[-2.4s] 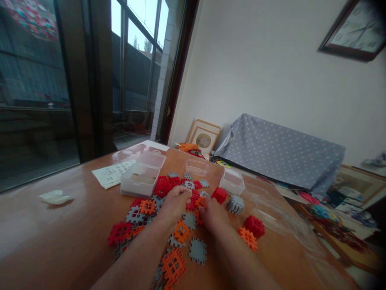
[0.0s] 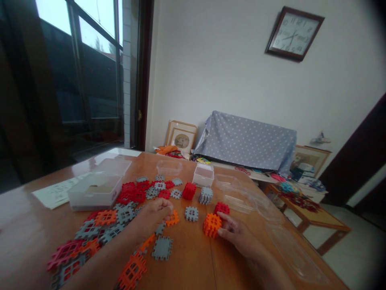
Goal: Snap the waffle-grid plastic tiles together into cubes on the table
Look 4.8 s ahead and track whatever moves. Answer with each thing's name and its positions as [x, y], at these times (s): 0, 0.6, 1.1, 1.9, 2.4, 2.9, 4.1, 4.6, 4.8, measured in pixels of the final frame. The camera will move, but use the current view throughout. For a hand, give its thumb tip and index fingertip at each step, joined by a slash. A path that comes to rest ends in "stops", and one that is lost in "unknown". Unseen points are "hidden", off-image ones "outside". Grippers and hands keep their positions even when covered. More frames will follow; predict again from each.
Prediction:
small orange window tile: [173, 218] [173, 218] [172, 218] [182, 215] [191, 223] [220, 213] [213, 222] stops
left hand: [174, 209]/[173, 211] [170, 221]/[170, 211] [167, 225]/[171, 215] [178, 215]/[174, 215] [187, 224]/[181, 223] [182, 215]/[182, 219] [176, 209]/[174, 212] [163, 200]/[162, 202] [159, 199]/[158, 201]
right hand: [220, 229]/[218, 213] [217, 223]/[215, 213] [189, 245]/[185, 234] [192, 240]/[195, 217] [193, 238]/[196, 217] [223, 223]/[222, 210] [222, 226]/[220, 215] [188, 251]/[184, 245] [171, 269]/[165, 252]

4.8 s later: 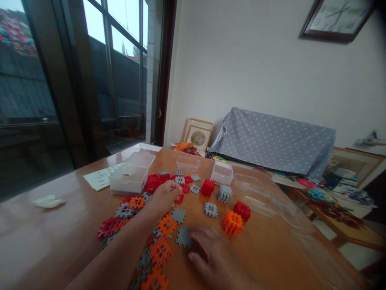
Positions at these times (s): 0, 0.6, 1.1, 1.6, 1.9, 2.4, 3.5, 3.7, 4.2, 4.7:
solid gray tile: [185, 237] [185, 237] [184, 237] [196, 225] [196, 228] [203, 215] [195, 234] stops
right hand: [196, 255]/[189, 239] [201, 230]/[199, 218] [187, 249]/[183, 232] [202, 221]/[197, 223] [203, 223]/[200, 217] [212, 212]/[210, 209] unknown

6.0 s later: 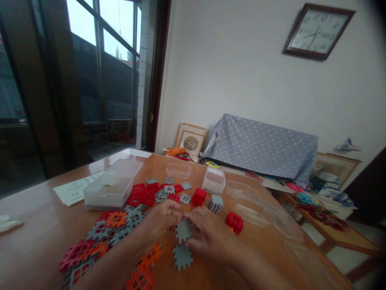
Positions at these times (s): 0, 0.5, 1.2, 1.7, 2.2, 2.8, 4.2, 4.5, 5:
solid gray tile: [183, 256] [183, 256] [183, 256] [183, 256] [183, 256] [183, 256] [193, 227] [193, 230] [196, 231]
solid gray tile: [183, 230] [198, 216] [217, 198] stops
left hand: [182, 217]/[181, 210] [183, 216]/[183, 213] [183, 215]/[181, 215] [183, 214]/[181, 215] [183, 215]/[180, 216] [185, 224]/[183, 224] [189, 230]/[190, 217] [190, 230]/[192, 220] [190, 231]/[193, 224]
right hand: [189, 247]/[183, 223] [202, 226]/[199, 209] [221, 205]/[218, 196] [219, 207]/[215, 189] [219, 207]/[216, 192] [218, 203]/[216, 189] [195, 247]/[200, 221] [196, 246]/[197, 222] [200, 245]/[199, 220]

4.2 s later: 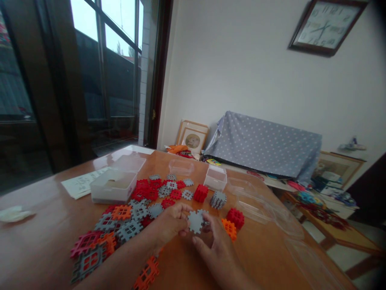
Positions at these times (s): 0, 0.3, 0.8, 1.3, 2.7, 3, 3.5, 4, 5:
solid gray tile: [195, 222] [195, 224] [198, 224] [208, 213] [220, 197] stops
large orange window tile: [147, 274] [147, 274] [147, 274] [147, 274] [147, 274] [147, 274] [147, 274] [147, 274] [172, 243]
large orange window tile: hidden hidden hidden hidden hidden outside outside [165, 278] [169, 285]
left hand: [191, 224]/[192, 211] [192, 224]/[195, 215] [193, 225]/[195, 218] [192, 218]/[192, 213] [176, 196]/[176, 197] [157, 184]/[155, 184] [143, 181]/[142, 181] [111, 170]/[111, 171] [154, 189]/[153, 191]
right hand: [197, 240]/[202, 215] [198, 239]/[200, 217] [202, 238]/[201, 215] [211, 221]/[210, 204] [217, 213]/[213, 202] outside/[164, 257] outside/[129, 261] outside/[88, 260] [171, 257]/[173, 236]

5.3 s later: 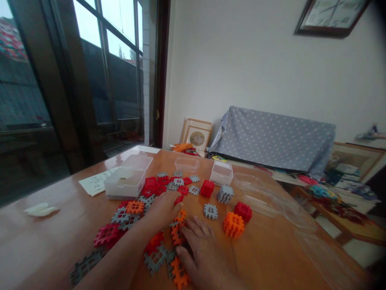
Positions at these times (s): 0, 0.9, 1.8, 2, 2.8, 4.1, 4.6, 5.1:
gray window tile: hidden hidden [168, 195] [168, 195] [189, 201] [194, 214] [193, 221] [201, 221]
left hand: [181, 203]/[182, 200] [166, 210]/[168, 206] [165, 214]/[168, 206] [162, 214]/[167, 207] [184, 199]/[187, 197] [193, 206]/[195, 203] [197, 212]/[197, 206] [198, 234]/[205, 214]
right hand: [182, 249]/[179, 230] [195, 236]/[188, 233] [196, 237]/[189, 235] [196, 237]/[189, 235] [199, 224]/[194, 224] [198, 226]/[199, 220] [198, 226]/[198, 220] [209, 223]/[209, 222]

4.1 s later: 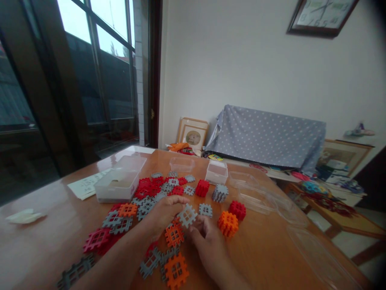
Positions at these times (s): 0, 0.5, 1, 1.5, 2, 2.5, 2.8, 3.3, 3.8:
gray window tile: [188, 215] [187, 223] [195, 223] [200, 209] [208, 209] stops
left hand: [187, 207]/[189, 204] [191, 214]/[191, 207] [191, 236]/[198, 215] [195, 217]/[201, 204] [205, 217]/[209, 205] [204, 219]/[208, 204] [204, 219]/[209, 207] [203, 220]/[206, 207] [207, 226]/[210, 205]
right hand: [192, 227]/[193, 222] [192, 227]/[193, 222] [203, 225]/[203, 223] [203, 252]/[201, 255] [203, 255]/[198, 256] stops

